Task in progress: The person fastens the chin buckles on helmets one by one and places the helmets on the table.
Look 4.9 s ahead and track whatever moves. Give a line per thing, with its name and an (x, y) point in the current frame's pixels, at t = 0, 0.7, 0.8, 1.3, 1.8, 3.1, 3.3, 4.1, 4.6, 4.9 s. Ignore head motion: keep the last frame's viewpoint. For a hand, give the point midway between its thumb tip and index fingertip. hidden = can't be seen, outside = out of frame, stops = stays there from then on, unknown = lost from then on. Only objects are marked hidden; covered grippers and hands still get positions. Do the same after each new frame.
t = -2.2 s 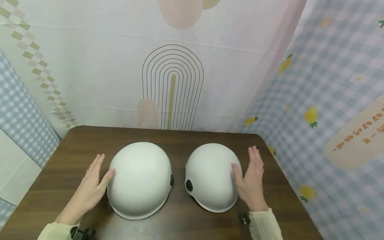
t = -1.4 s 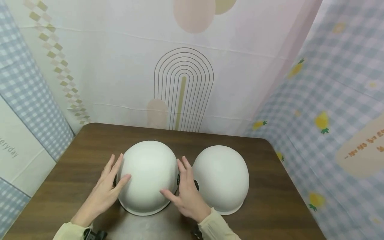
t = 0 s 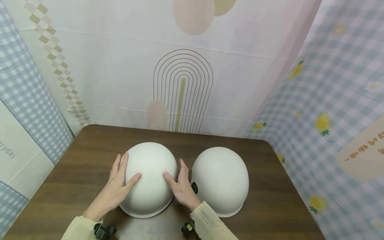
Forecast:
right hand: (175, 164) (173, 165) (173, 165) (171, 164) (171, 162) (169, 160) (169, 159) (167, 158) (166, 158) (164, 157)

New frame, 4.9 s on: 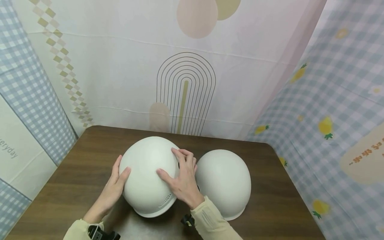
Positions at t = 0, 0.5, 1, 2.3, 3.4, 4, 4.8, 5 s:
right hand: (167, 159) (166, 158) (164, 158) (167, 155) (171, 152) stops

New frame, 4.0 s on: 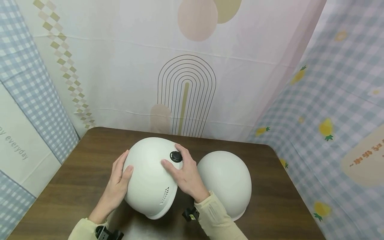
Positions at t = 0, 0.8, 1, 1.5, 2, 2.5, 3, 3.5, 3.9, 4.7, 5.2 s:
white helmet with chin strap: (152, 177) (150, 178) (150, 178) (150, 180) (148, 181) (145, 182) stops
left hand: (132, 158) (142, 149) (143, 151) (137, 155) (145, 157) (156, 162) (157, 161) (150, 158) (147, 158) (139, 160) (131, 161)
right hand: (171, 152) (170, 156) (171, 154) (167, 154) (163, 154) (160, 155) (157, 155) (164, 156) (162, 175) (165, 177) (169, 175)

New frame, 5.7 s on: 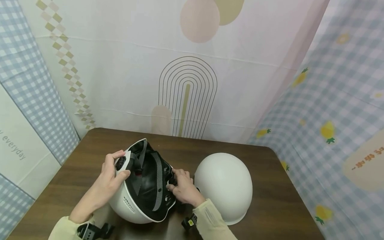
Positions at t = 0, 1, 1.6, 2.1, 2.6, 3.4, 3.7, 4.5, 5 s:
white helmet with chin strap: (143, 183) (144, 184) (144, 186) (147, 190) (148, 189) (148, 190) (148, 189) (144, 192) (141, 194)
left hand: (128, 162) (115, 171) (116, 177) (119, 177) (135, 176) (137, 177) (137, 176) (132, 177) (131, 178)
right hand: (171, 176) (174, 166) (174, 163) (182, 159) (192, 170) (188, 185) (189, 185) (211, 171) (245, 168)

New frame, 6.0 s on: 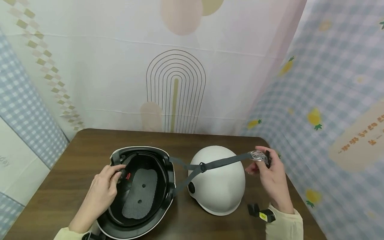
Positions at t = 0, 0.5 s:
right hand: (256, 151) (237, 149)

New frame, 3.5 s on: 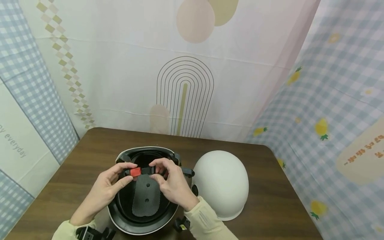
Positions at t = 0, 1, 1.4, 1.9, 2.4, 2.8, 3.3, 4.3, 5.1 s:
white helmet with chin strap: (144, 190) (146, 190) (145, 190) (147, 189) (147, 188) (148, 186) (149, 186) (148, 185) (150, 183)
left hand: (135, 171) (138, 170) (141, 172) (144, 172) (145, 171) (142, 175) (138, 174) (133, 172) (133, 172)
right hand: (151, 171) (150, 172) (151, 172) (151, 172) (152, 171) (165, 165) (179, 159) (170, 165) (180, 162)

